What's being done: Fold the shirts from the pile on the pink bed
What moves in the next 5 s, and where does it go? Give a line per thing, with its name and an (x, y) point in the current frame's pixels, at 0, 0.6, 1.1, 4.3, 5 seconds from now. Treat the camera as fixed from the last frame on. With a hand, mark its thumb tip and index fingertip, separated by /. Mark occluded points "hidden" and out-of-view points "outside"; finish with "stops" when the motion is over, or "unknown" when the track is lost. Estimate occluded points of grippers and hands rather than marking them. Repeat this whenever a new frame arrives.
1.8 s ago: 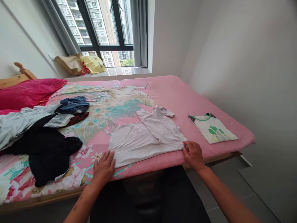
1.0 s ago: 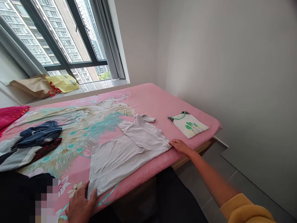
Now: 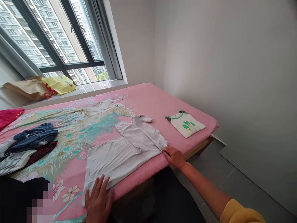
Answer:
left hand: (110, 191)/(109, 178) (122, 180)/(124, 170) (104, 193)/(100, 181) (82, 201)/(82, 190) (143, 155)/(147, 152)
right hand: (164, 153)/(162, 151) (158, 151)/(154, 146) (158, 156)/(158, 144) (160, 159)/(156, 148) (167, 148)/(166, 139)

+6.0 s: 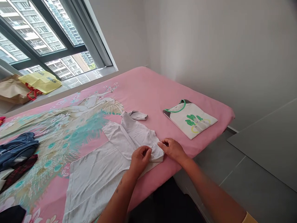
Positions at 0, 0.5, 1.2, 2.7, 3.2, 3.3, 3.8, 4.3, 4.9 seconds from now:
white long-sleeved shirt: (114, 164) (111, 162) (113, 156) outside hidden hidden outside (106, 200) (99, 216)
left hand: (151, 150)/(152, 153) (146, 141)/(144, 146) (138, 141)/(139, 143) unknown
right hand: (160, 143)/(162, 146) (151, 140)/(151, 146) (145, 144)/(145, 146) (149, 214)/(140, 213) unknown

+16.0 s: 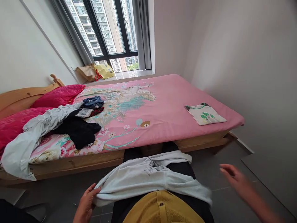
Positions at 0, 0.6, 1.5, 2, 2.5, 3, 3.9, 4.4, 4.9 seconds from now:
white long-sleeved shirt: (148, 177) (160, 175) (152, 177) (152, 176) (153, 176) (154, 173) (152, 171) (151, 171) (146, 173)
left hand: (100, 186)/(97, 182) (164, 162)/(163, 158) (125, 177)/(127, 177) (132, 177)/(135, 175) (131, 176)/(133, 176) (130, 176)/(133, 175) (124, 169)/(127, 169) (123, 157)/(123, 164) (137, 163)/(138, 168)
right hand: (215, 166)/(213, 168) (179, 191)/(181, 198) (184, 176)/(180, 176) (182, 171)/(177, 166) (181, 166)/(178, 166) (180, 161)/(177, 161) (181, 156)/(179, 154) (183, 148)/(183, 151) (160, 165)/(156, 166)

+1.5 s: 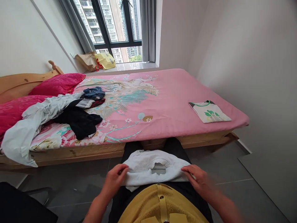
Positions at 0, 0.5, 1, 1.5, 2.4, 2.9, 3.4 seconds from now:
left hand: (126, 169)/(128, 169) (133, 170)/(136, 168) (131, 168)/(134, 168) (131, 169)/(134, 168) (126, 162)/(129, 162) (125, 150)/(125, 157) (141, 157)/(141, 161)
right hand: (186, 172)/(181, 171) (183, 166)/(178, 161) (182, 161)/(179, 161) (182, 157)/(179, 156) (185, 152)/(183, 150) (188, 145)/(188, 148) (164, 160)/(160, 161)

